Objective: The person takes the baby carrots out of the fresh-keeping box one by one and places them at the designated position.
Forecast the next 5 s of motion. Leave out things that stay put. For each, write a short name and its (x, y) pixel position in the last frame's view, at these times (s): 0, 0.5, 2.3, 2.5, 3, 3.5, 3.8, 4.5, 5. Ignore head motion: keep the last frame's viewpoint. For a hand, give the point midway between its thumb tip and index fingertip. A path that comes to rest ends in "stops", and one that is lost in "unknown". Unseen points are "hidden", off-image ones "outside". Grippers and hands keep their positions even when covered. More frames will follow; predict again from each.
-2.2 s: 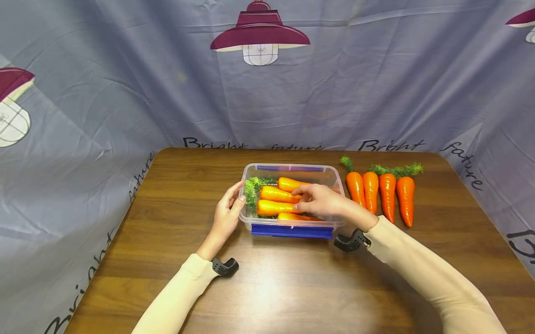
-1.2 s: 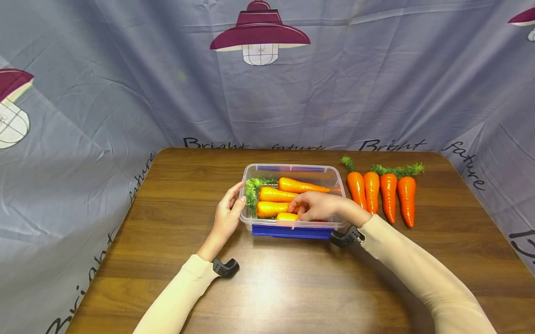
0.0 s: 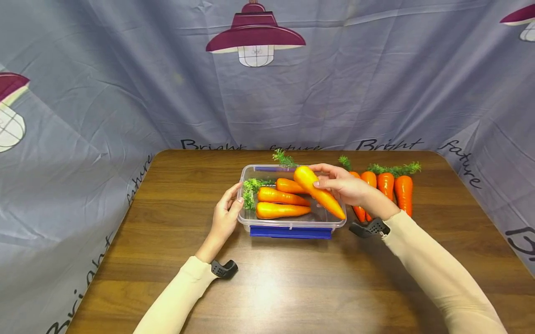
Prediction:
orange carrot with green top: (318, 191) (339, 183) (424, 200) (419, 199) stops
right hand: (315, 178) (343, 166) (430, 187) (427, 188) unknown

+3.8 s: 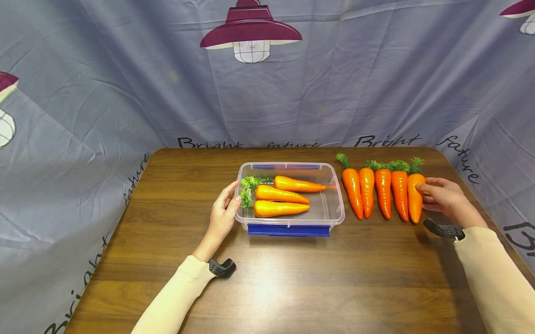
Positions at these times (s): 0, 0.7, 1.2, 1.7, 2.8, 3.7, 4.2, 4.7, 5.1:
orange carrot with green top: (279, 209) (279, 209) (279, 209) (279, 209) (271, 214) (273, 215) (280, 207) (313, 177) (356, 189)
right hand: (430, 183) (435, 181) (382, 156) (309, 166) (273, 215) (275, 217) (276, 204) (313, 163) (360, 169)

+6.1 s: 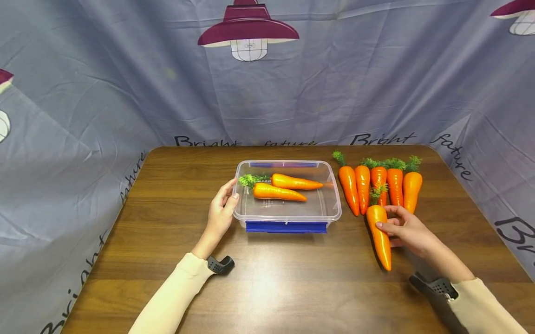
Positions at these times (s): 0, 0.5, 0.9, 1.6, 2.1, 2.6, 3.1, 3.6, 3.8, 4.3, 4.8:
orange carrot with green top: (278, 193) (278, 193) (278, 193) (278, 193) (278, 193) (278, 193) (277, 197) (268, 206) (268, 206) (267, 206) (277, 193)
right hand: (384, 217) (385, 217) (390, 215) (388, 197) (348, 165) (296, 169) (271, 187) (264, 202) (263, 201) (262, 201) (274, 181)

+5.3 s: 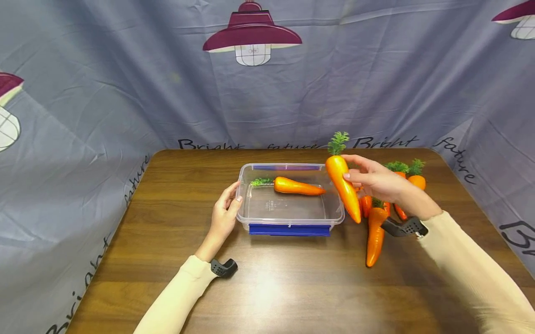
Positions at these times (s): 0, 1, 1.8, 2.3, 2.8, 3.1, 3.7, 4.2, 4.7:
orange carrot with green top: (344, 187) (404, 240) (398, 226) stops
orange carrot with green top: (298, 187) (298, 187) (298, 187) (298, 187) (298, 187) (297, 188) (290, 201) (285, 210) (279, 209)
right hand: (346, 168) (410, 223) (420, 219) (395, 190) (318, 168) (295, 180) (283, 192) (274, 207) (269, 204)

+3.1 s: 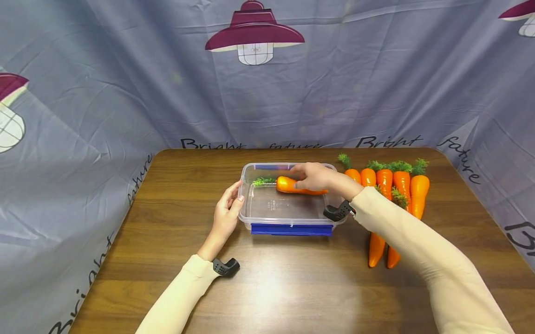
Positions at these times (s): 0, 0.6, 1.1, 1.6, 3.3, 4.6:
orange carrot with green top: (299, 187) (293, 201) (287, 209) (281, 209) hidden (418, 246)
right hand: (297, 179) (285, 192) (276, 207) (271, 204) unknown

